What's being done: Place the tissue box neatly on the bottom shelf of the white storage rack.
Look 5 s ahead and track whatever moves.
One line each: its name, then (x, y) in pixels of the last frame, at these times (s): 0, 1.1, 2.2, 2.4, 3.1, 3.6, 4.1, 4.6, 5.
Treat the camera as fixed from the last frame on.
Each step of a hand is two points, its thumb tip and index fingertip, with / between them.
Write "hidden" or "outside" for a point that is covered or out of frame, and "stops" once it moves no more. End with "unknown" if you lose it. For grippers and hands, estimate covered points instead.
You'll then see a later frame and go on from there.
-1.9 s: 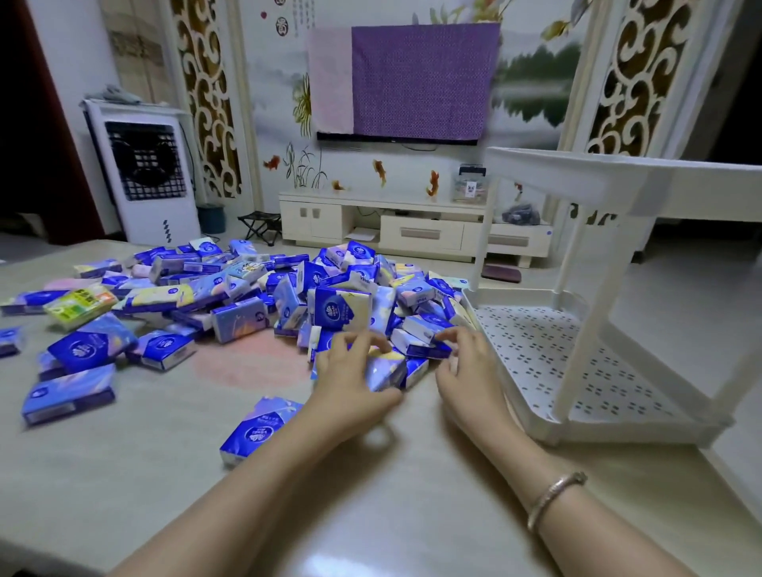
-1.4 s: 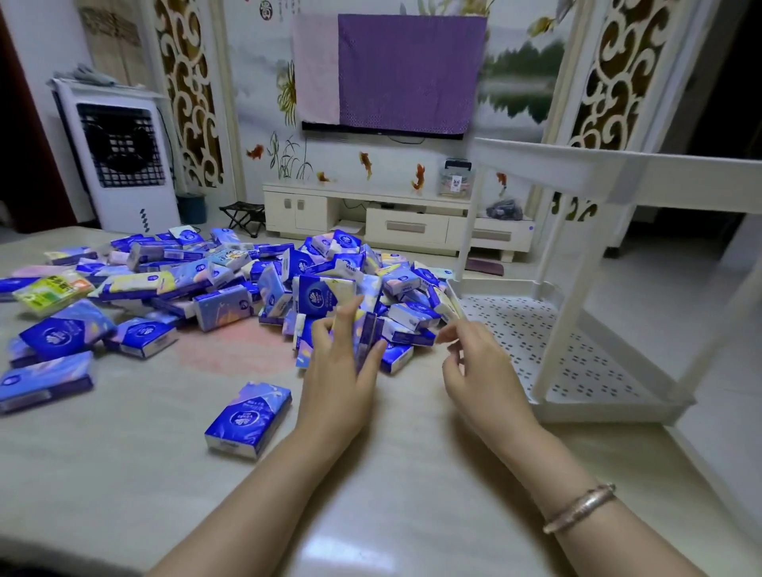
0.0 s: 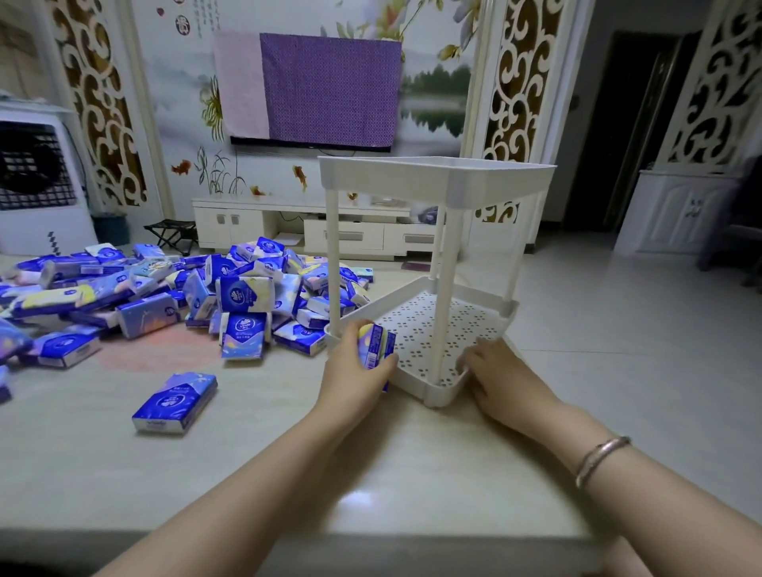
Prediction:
white two-tier storage rack: (429, 283) (427, 293) (471, 297) (464, 293) stops
blue and yellow tissue pack bunch: (375, 345) (370, 333) (367, 322) (365, 314) stops
dark blue tissue pack bunch: (175, 402) (175, 402) (175, 402) (175, 402) (151, 346) (170, 332) (134, 351) (169, 327) (229, 365)
left hand: (394, 352)/(380, 330) (341, 363)/(291, 320) (319, 351)/(328, 331) (266, 358)/(266, 324) (168, 339)/(158, 318) (187, 317)/(171, 316) (147, 318)/(140, 321) (146, 302)/(173, 287) (202, 363)/(206, 291)
right hand: (476, 373)/(455, 357) (360, 336)/(365, 324) (370, 325)/(382, 278) (382, 338)/(379, 327) (232, 342)/(273, 323) (179, 341)/(191, 320) (211, 357)/(202, 331) (158, 345)/(181, 313) (202, 362)/(246, 309)

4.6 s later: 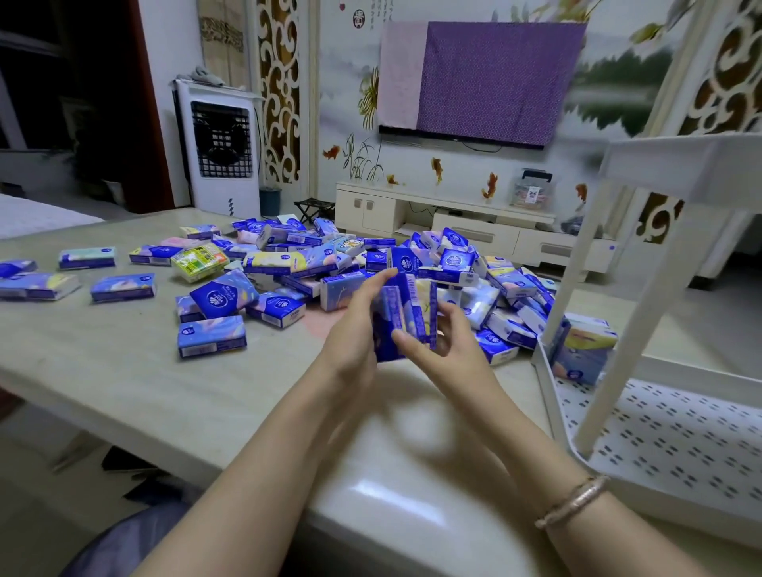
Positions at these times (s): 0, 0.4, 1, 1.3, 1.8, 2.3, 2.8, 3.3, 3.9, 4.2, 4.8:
dark blue tissue pack bunch: (402, 315) (502, 385) outside (636, 396) (624, 394) (597, 380) (602, 370) stops
yellow and blue tissue pack bunch: hidden hidden (431, 339) (431, 339) (431, 339) (431, 339) (431, 339) (442, 343) (411, 316) (412, 325) (404, 307)
left hand: (384, 285)/(404, 272) (477, 375)/(480, 288) (542, 365)/(556, 341) (594, 396)/(561, 335) (600, 410)/(600, 349) (586, 388)/(610, 376) (573, 372)/(544, 320) (456, 358)/(447, 325) (404, 327)/(394, 284) (412, 342)/(414, 301) (420, 299)/(410, 257)
right hand: (392, 333)/(414, 303) (476, 374)/(516, 318) (749, 455)/outside (617, 400)/(634, 353) (607, 413)/(610, 394) (584, 400)/(565, 369) (717, 418)/(685, 383) (519, 367)/(485, 348) (436, 332)/(443, 311) (439, 334)/(429, 314) (459, 347)/(469, 319)

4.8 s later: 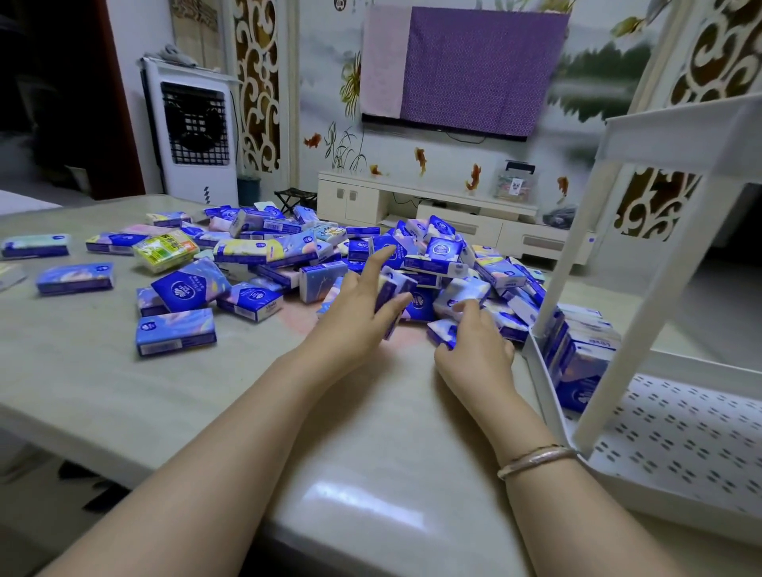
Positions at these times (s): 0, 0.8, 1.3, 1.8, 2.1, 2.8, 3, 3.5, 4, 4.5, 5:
yellow and blue tissue pack bunch: (391, 297) (429, 290) (589, 344) (758, 439) (654, 412) (629, 422) stops
light blue tissue pack bunch: (332, 296) (332, 296) (332, 296) (332, 296) (332, 296) (332, 296) (332, 296) (338, 290) (348, 297) (389, 303) (372, 308)
left hand: (408, 289)/(398, 244) (388, 269)/(420, 243) (532, 341)/(539, 227) (540, 372)/(552, 347) (576, 385)/(591, 359) (615, 404)/(627, 380) (567, 374)/(566, 336) (387, 313)/(375, 286) (363, 315)/(331, 275) (387, 271)/(410, 290) (379, 272)/(382, 283)
right hand: (449, 339)/(459, 311) (400, 298)/(441, 243) (574, 343)/(620, 269) (725, 426)/(740, 372) (649, 417)/(645, 367) (632, 451)/(599, 388) (672, 422)/(677, 347) (496, 377)/(475, 355) (439, 331)/(468, 291) (378, 288)/(389, 278) (448, 291)/(451, 241)

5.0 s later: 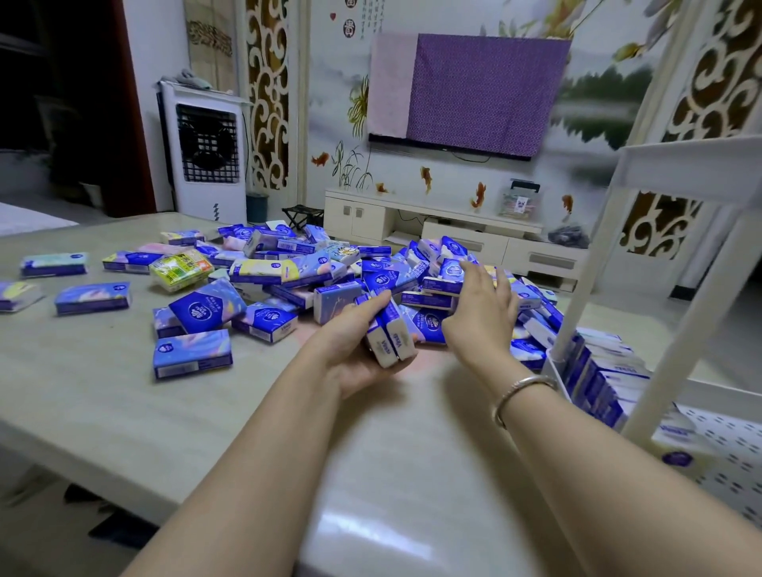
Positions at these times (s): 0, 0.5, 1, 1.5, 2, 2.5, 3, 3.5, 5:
light blue tissue pack bunch: (387, 330) (408, 304) (515, 304) outside (739, 405) (648, 381) (650, 382) (665, 375) (665, 375)
blue and cream tissue pack bunch: (426, 326) (426, 326) (426, 326) (426, 326) (426, 326) (426, 326) (426, 326) (426, 326) (399, 351)
left hand: (397, 296)/(398, 306) (399, 260)/(404, 277) (496, 315)/(487, 218) (591, 323)/(591, 297) (593, 330)/(586, 316) (595, 360)/(602, 346) (600, 353)/(586, 341) (603, 337)/(591, 320) (401, 384)/(379, 305)
right hand: (464, 314)/(466, 264) (434, 310)/(443, 297) (507, 330)/(535, 287) outside (712, 409)/(713, 372) (650, 394)/(637, 325) (650, 395)/(658, 346) outside (413, 344)/(417, 316)

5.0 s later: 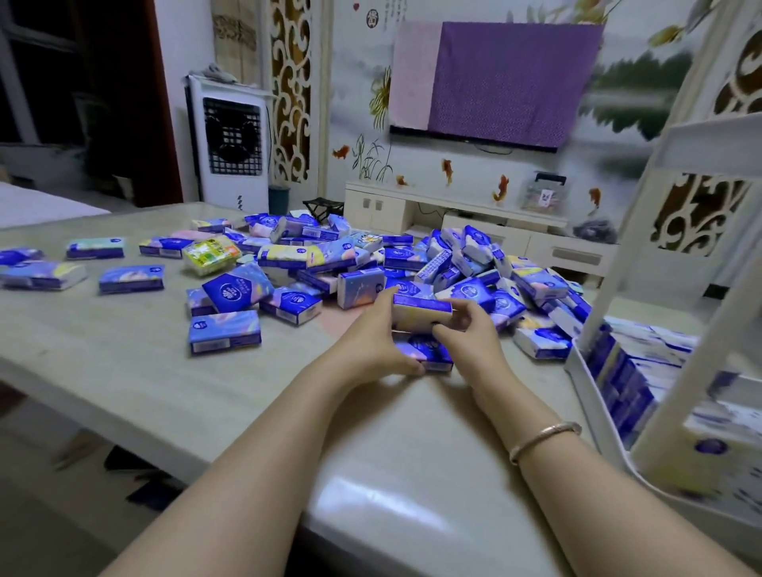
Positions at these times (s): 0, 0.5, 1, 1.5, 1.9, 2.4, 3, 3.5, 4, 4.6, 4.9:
blue and cream tissue pack bunch: (421, 335) (425, 309) (408, 314) (440, 328) (542, 297) outside outside (725, 419) (725, 418) (729, 423) (729, 423)
left hand: (423, 367)/(403, 290) (418, 327)/(411, 286) (417, 340)/(397, 306) (449, 366)/(430, 322) (587, 364)/(555, 254) outside outside (709, 466)/(713, 393) (719, 464)/(729, 379) (609, 415)/(671, 398) (417, 369)/(431, 337)
right hand: (435, 329)/(440, 302) (455, 312)/(455, 311) (465, 336)/(478, 295) (480, 338)/(477, 289) (637, 333)/(628, 256) outside outside (759, 458)/(742, 363) (733, 466)/(710, 397) outside (471, 371)/(465, 332)

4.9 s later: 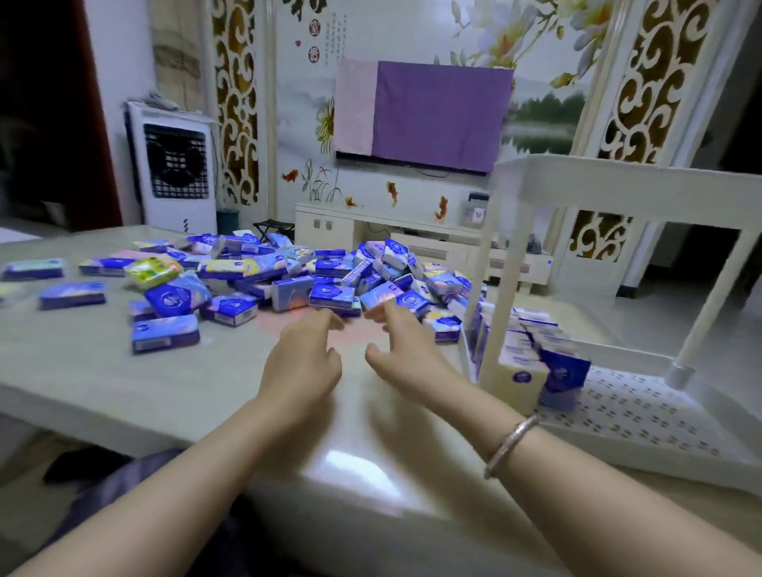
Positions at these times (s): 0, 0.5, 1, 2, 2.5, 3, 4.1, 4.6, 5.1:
blue and white tissue pack bunch: (332, 296) (340, 298) (334, 300) (327, 293) (344, 303) (421, 305) (563, 392) (568, 396) hidden
left hand: (330, 348)/(343, 323) (338, 309)/(336, 282) (342, 306)/(325, 291) (342, 278)/(330, 281) (341, 282)/(361, 293) (392, 264)/(442, 303) (511, 418)/(519, 357) (505, 414)/(525, 352) (476, 390)/(452, 324)
right hand: (369, 344)/(367, 316) (352, 312)/(353, 278) (345, 321)/(353, 289) (404, 313)/(426, 296) (356, 281)/(366, 260) (409, 352)/(446, 274) (562, 411)/(573, 338) (581, 405)/(589, 324) (554, 384)/(519, 357)

